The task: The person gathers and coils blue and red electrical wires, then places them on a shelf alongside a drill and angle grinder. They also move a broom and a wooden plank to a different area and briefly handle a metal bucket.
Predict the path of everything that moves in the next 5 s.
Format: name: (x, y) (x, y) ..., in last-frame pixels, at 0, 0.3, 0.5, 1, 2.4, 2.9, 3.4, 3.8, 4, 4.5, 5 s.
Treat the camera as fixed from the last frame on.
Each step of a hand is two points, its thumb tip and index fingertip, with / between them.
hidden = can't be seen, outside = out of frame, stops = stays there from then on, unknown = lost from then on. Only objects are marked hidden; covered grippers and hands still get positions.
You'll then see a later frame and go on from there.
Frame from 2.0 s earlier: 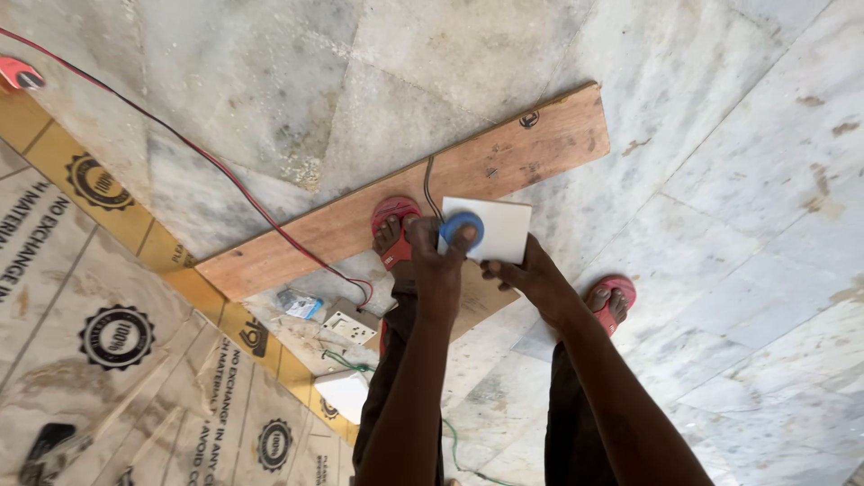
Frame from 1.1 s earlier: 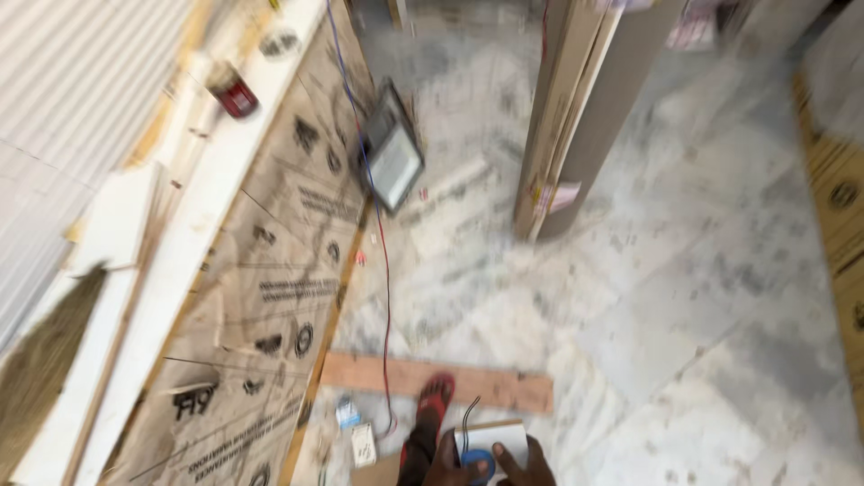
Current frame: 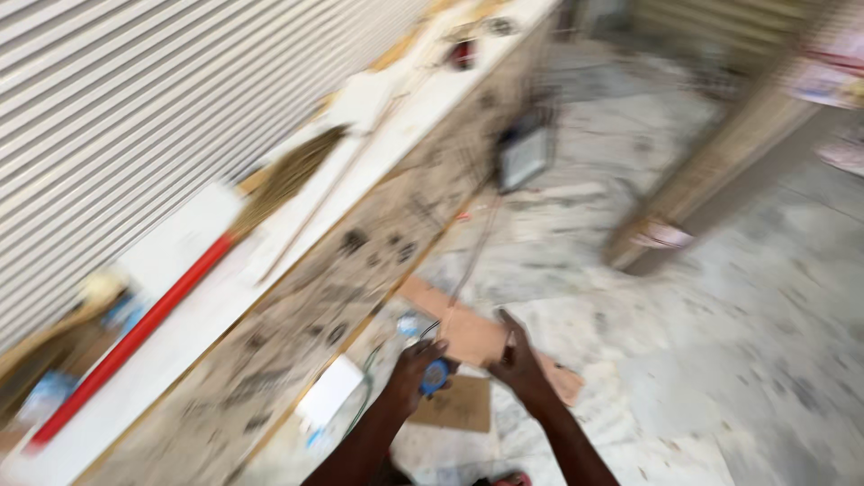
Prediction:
blue tape measure: (433, 377) (371, 395) (324, 410) (224, 389) hidden hidden hidden hidden hidden hidden hidden
small plywood piece with one white face: (473, 337) (339, 342) (281, 364) (203, 305) stops
left hand: (441, 342)/(446, 348) (363, 362)/(368, 364) (316, 380)/(325, 381) (250, 382)/(227, 377) (586, 331)/(617, 289) (727, 353)/(733, 340) outside outside outside outside unknown
right hand: (484, 362)/(502, 312) (401, 340)/(407, 329) (345, 351)/(348, 348) (327, 359)/(326, 353) (625, 339)/(585, 334) outside/(829, 347) outside outside outside unknown

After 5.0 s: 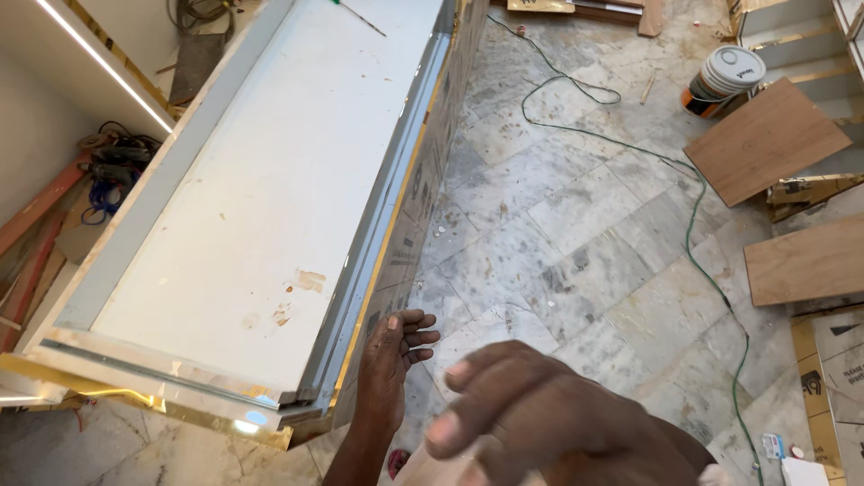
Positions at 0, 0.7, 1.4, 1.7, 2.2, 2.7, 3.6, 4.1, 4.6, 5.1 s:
left hand: (388, 320)/(419, 317) (492, 276)/(508, 283) (578, 131)/(583, 149) (625, 122)/(626, 133) (718, 140)/(718, 150) (809, 199)/(795, 206) outside outside outside outside
right hand: outside outside (794, 80)/(835, 52) (696, 88)/(706, 73) (746, 136)/(745, 141) (796, 209)/(806, 212) outside outside outside outside

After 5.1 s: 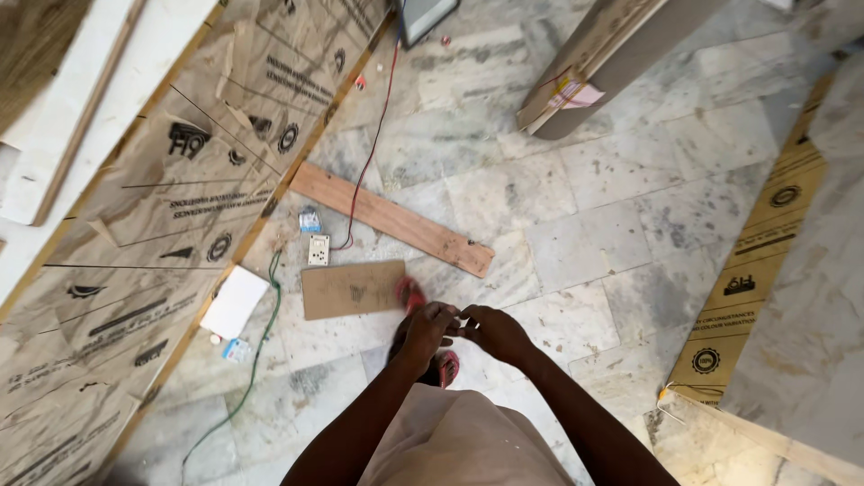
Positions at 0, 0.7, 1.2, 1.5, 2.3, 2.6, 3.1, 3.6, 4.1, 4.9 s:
long brown wooden plank: (391, 220) (391, 220) (405, 183) (381, 205) (463, 191) (436, 154) (410, 172) (437, 78) outside outside
left hand: (451, 309)/(456, 316) (433, 216)/(426, 220) (437, 196)/(426, 201) (443, 232)/(437, 237) (499, 224)/(516, 231) (480, 187)/(501, 199) (410, 213)/(389, 199) (400, 163)/(383, 152) outside outside
right hand: (463, 332)/(464, 319) (471, 213)/(472, 207) (455, 196)/(455, 177) (462, 223)/(465, 214) (548, 195)/(550, 184) (476, 143)/(493, 101) (423, 156)/(421, 139) outside outside outside

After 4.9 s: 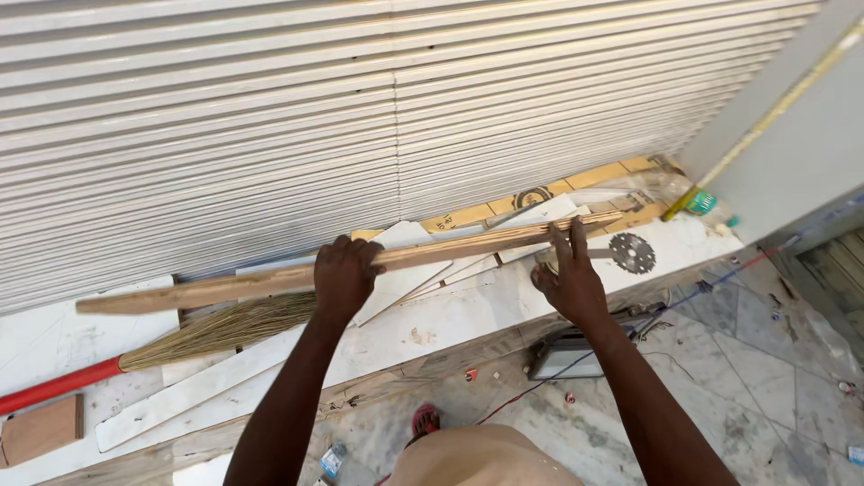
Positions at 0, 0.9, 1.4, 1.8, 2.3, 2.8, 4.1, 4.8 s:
long brown wooden plank: (371, 263) (360, 249) (343, 249) (338, 255) (339, 234) (339, 234) hidden hidden
left hand: (384, 268)/(376, 253) (359, 254)/(353, 232) (335, 247)/(337, 229) (333, 250)/(337, 243) (453, 262)/(465, 271) (617, 391)/(608, 408) outside outside
right hand: (537, 273)/(555, 224) (483, 258)/(479, 215) (468, 274)/(465, 236) (459, 293)/(456, 258) (468, 285)/(467, 250) (616, 401)/(625, 385) outside outside

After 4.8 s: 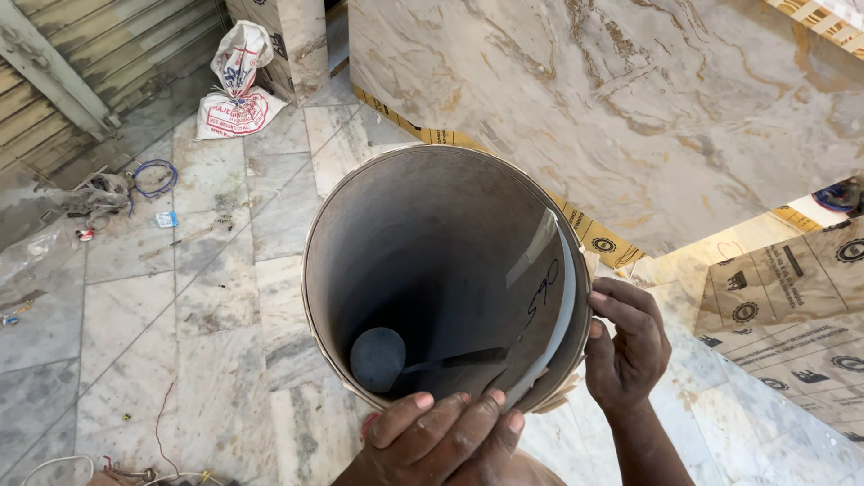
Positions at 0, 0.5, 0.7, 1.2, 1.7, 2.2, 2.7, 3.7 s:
tall rolled laminate sheet tied with red string: (445, 281) (463, 283) (474, 285) (460, 288) (439, 278) (464, 252) (493, 241) (505, 243)
left hand: (509, 451)/(511, 420) (522, 474)/(510, 431) (518, 429)/(521, 426) (390, 385)/(349, 349) (362, 379)/(333, 356) (532, 385)/(533, 368) (561, 356)/(571, 338) (569, 339)/(583, 317)
right hand: (592, 319)/(599, 297) (605, 303)/(607, 299) (606, 292)/(611, 292) (544, 354)/(549, 349) (575, 316)/(595, 312) (549, 352)/(564, 338) (578, 324)/(584, 316) (583, 309)/(593, 298)

